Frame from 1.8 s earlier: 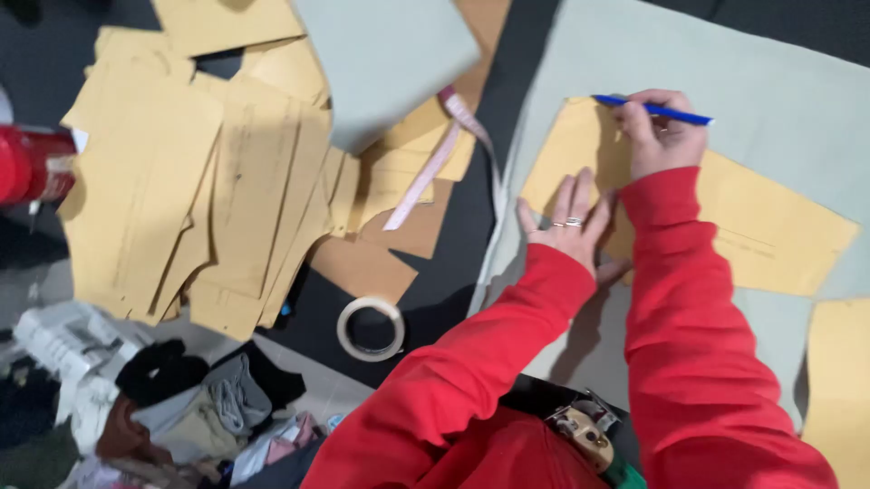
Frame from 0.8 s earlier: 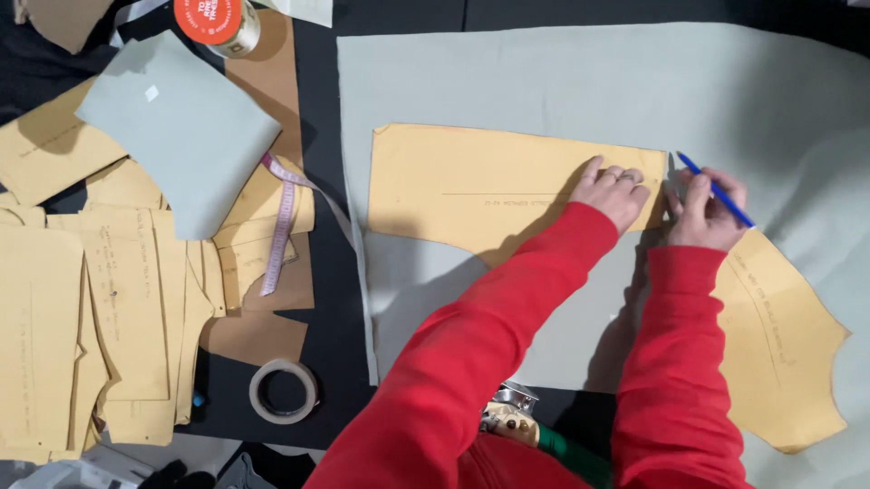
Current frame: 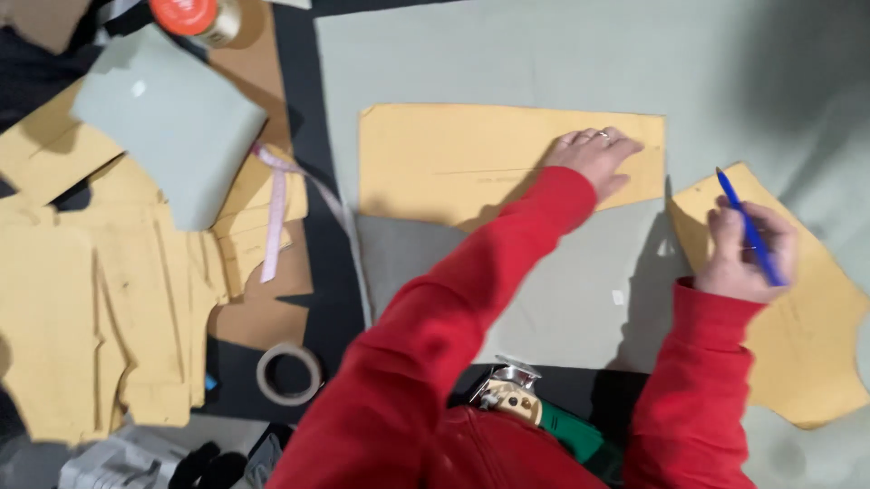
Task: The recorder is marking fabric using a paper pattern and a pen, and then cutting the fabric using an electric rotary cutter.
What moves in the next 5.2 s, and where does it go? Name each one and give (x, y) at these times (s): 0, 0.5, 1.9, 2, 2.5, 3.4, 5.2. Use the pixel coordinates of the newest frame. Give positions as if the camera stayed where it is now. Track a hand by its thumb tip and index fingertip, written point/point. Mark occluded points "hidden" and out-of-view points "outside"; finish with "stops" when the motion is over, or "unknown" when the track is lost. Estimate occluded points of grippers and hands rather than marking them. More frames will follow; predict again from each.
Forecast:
blue pen: (749, 227) (533, 230) (432, 242) (459, 250) (538, 281) (800, 374) (809, 356)
yellow paper trouser-leg pattern: (506, 163) (506, 163) (506, 163) (506, 163) (506, 163) (693, 286) (757, 232)
pink measuring tape: (280, 183) (280, 183) (280, 183) (280, 183) (280, 183) (280, 183) (214, 245)
left hand: (612, 173)/(626, 140) (493, 227)/(521, 200) (366, 197)/(377, 192) (369, 198)/(378, 193) (371, 198)/(374, 193) (551, 286)/(603, 301) (311, 271)/(299, 242)
right hand: (731, 211)/(747, 206) (522, 234)/(523, 221) (446, 224)/(441, 218) (468, 229)/(464, 224) (557, 258)/(550, 260) (756, 342)/(800, 357) (819, 308)/(828, 302)

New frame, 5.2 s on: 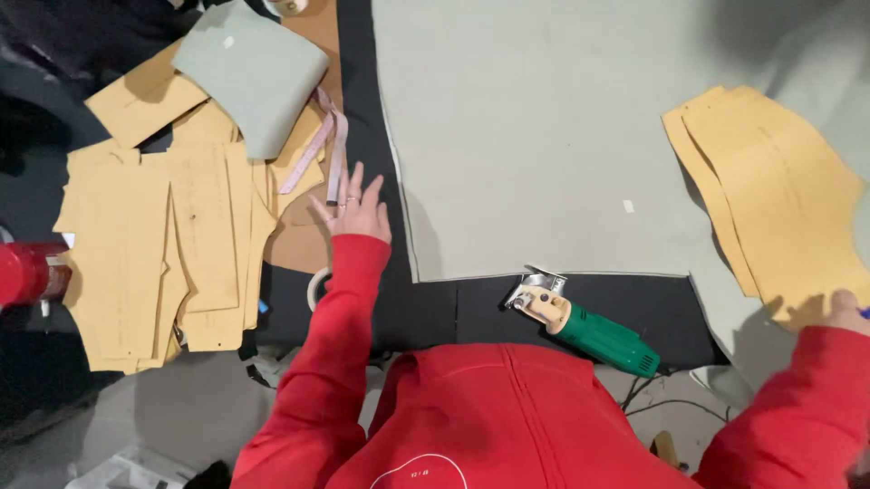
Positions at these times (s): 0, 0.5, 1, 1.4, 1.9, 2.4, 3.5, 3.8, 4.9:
blue pen: (865, 312) (788, 290) stops
yellow paper trouser-leg pattern: (786, 204) (791, 238) stops
green electric rotary cutter: (582, 326) (580, 338) (643, 408) (644, 382) (650, 348) (658, 323) (739, 283) (737, 255) (746, 185)
pink measuring tape: (329, 139) (357, 149) stops
left hand: (383, 208)/(378, 178) (480, 237)/(496, 235) (545, 284)/(559, 284) (597, 318)/(621, 311) (601, 316)/(615, 315) (599, 316)/(615, 314) (615, 296)/(632, 290) (615, 292)/(634, 286) (616, 284)/(633, 280)
right hand: (864, 271)/outside (577, 371)/(597, 324) (614, 429)/(626, 406) (618, 401)/(636, 391) (630, 353)/(639, 353) (659, 319)/(653, 331) (725, 306)/(732, 299) (720, 276)/(727, 271) (784, 213)/(765, 181)

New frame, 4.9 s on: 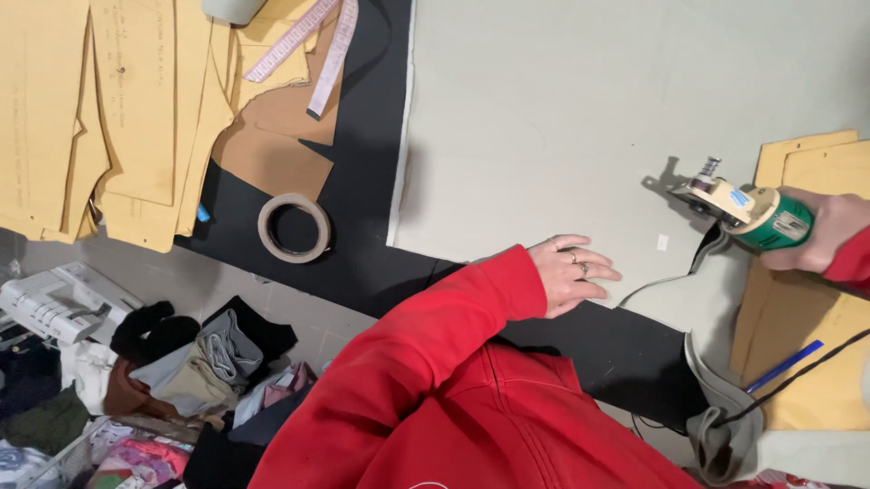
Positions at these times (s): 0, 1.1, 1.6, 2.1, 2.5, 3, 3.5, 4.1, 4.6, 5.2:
green electric rotary cutter: (764, 217) hidden (701, 114) (646, 119) (588, 121) (510, 117) (457, 108) (633, 197) (690, 325) (717, 292)
left hand: (579, 296)/(599, 297) (570, 227)/(583, 195) (568, 222)/(581, 193) (567, 218)/(579, 190) (569, 217)/(579, 190) (563, 216)/(575, 185) (570, 203)/(576, 175) (427, 206)/(395, 164) (427, 281)/(419, 258) (448, 293)/(446, 271)

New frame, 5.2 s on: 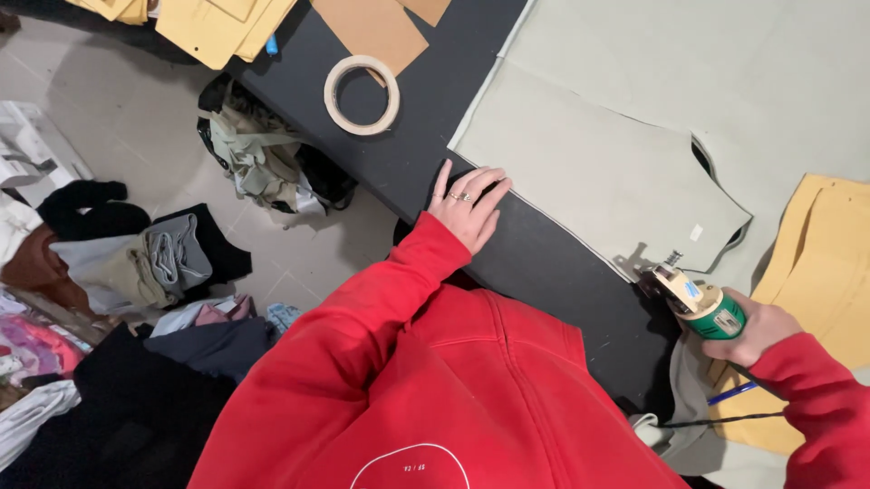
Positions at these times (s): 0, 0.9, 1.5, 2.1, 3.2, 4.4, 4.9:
green electric rotary cutter: (707, 308) (682, 282) (669, 271) (648, 263) (601, 211) (540, 154) (523, 209)
left hand: (493, 213)/(508, 185) (501, 217)/(524, 198) (549, 246)/(569, 235) (515, 217)/(532, 201) (467, 182)/(483, 163) (466, 167)/(470, 146) (454, 138)/(454, 126)
right hand: (706, 347)/(712, 295) (679, 322)/(688, 272) (665, 311)/(673, 263) (646, 301)/(656, 259) (599, 251)/(611, 214) (540, 194)/(556, 159) (497, 230)/(528, 208)

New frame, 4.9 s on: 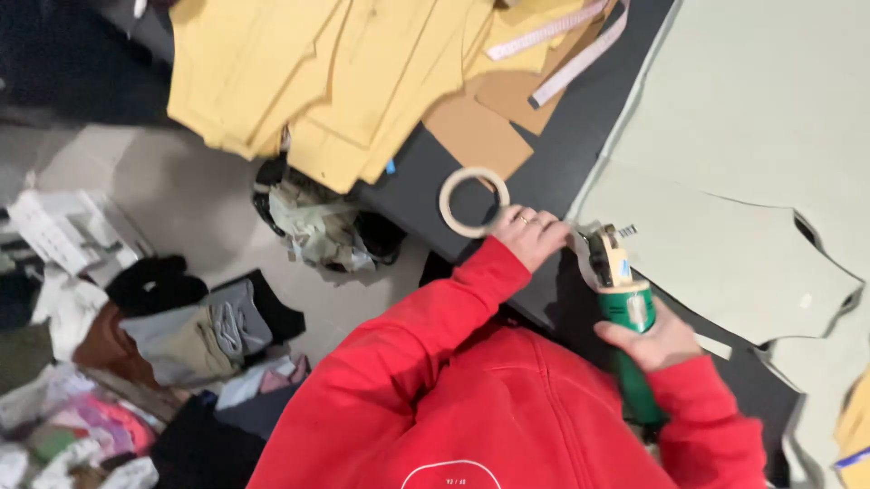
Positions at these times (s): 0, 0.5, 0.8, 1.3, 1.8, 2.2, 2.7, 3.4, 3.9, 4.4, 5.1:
yellow paper trouser-leg pattern: (858, 437) (858, 437) (858, 437) (858, 437) (858, 437) (858, 437) (858, 437) (826, 418) outside stops
yellow paper sleeve pattern: outside outside outside outside outside outside outside (784, 357) (838, 346) stops
green electric rotary cutter: (625, 307) (583, 332) (581, 324) (609, 277) (615, 313) (682, 368) (718, 404) (715, 398) (749, 387) (794, 356) (837, 323)
grey sleeve-shaped fabric piece: (720, 258) (720, 258) (720, 258) (720, 258) (720, 258) (720, 258) (676, 255) (531, 237) stops
thin grey fabric strip: (707, 344) (652, 360) (649, 361) (586, 266) (472, 313) hidden hidden hidden hidden hidden hidden
left hand: (559, 240)/(562, 231) (545, 261)/(556, 258) (542, 265)/(555, 259) (544, 261)/(551, 258) (411, 298)/(410, 291) (407, 275)/(400, 284) (546, 218)/(541, 190) (773, 305)/(755, 297) (747, 277)/(770, 282) (744, 296)/(760, 300) (744, 297)/(765, 299)
right hand: (603, 329)/(626, 302) (554, 329)/(572, 334) (556, 322)/(575, 328) (587, 270)/(603, 282) (594, 317)/(600, 311) (649, 368)/(661, 358) (694, 401)/(700, 397) (698, 398)/(700, 402) (734, 379)/(731, 386) (787, 343)/(771, 352) (826, 315)/(813, 325)

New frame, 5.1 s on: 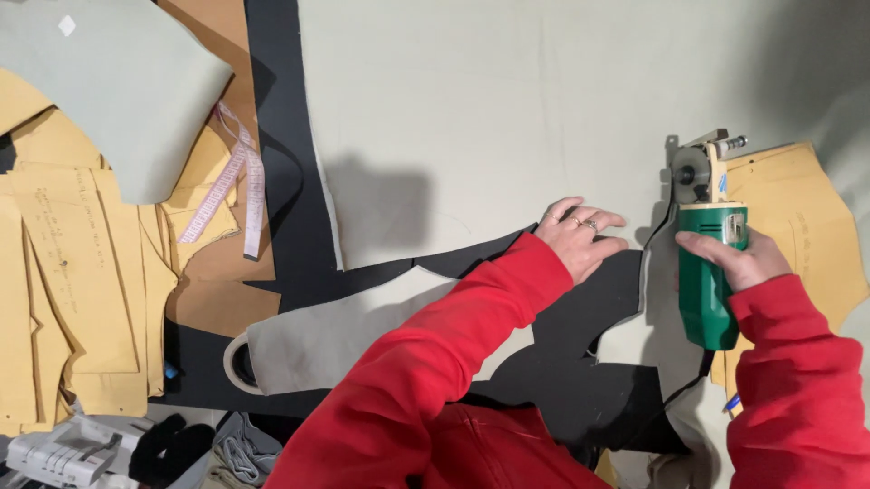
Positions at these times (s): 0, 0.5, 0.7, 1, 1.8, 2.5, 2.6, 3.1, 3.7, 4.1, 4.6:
green electric rotary cutter: (710, 234) (720, 175) (724, 155) (761, 164) (740, 129) (677, 104) (667, 103) (628, 92) (734, 132) (760, 211) (744, 197)
left hand: (602, 253)/(620, 247) (603, 250)/(623, 244) (615, 235)/(613, 226) (604, 194)/(621, 176) (607, 191)/(622, 173) (608, 184)/(622, 168) (608, 185)/(622, 168) (611, 185)/(623, 167) (523, 138)/(495, 76) (593, 276)/(603, 260) (617, 282)/(616, 254)
right hand: (688, 238)/(694, 238) (698, 178)/(695, 181) (709, 167)/(715, 168) (761, 200)/(749, 154) (749, 176)/(730, 125) (687, 148)/(661, 104) (679, 147)/(659, 100) (642, 139)/(639, 83) (751, 175)/(740, 133) (769, 256)/(757, 209) (759, 238)/(738, 178)

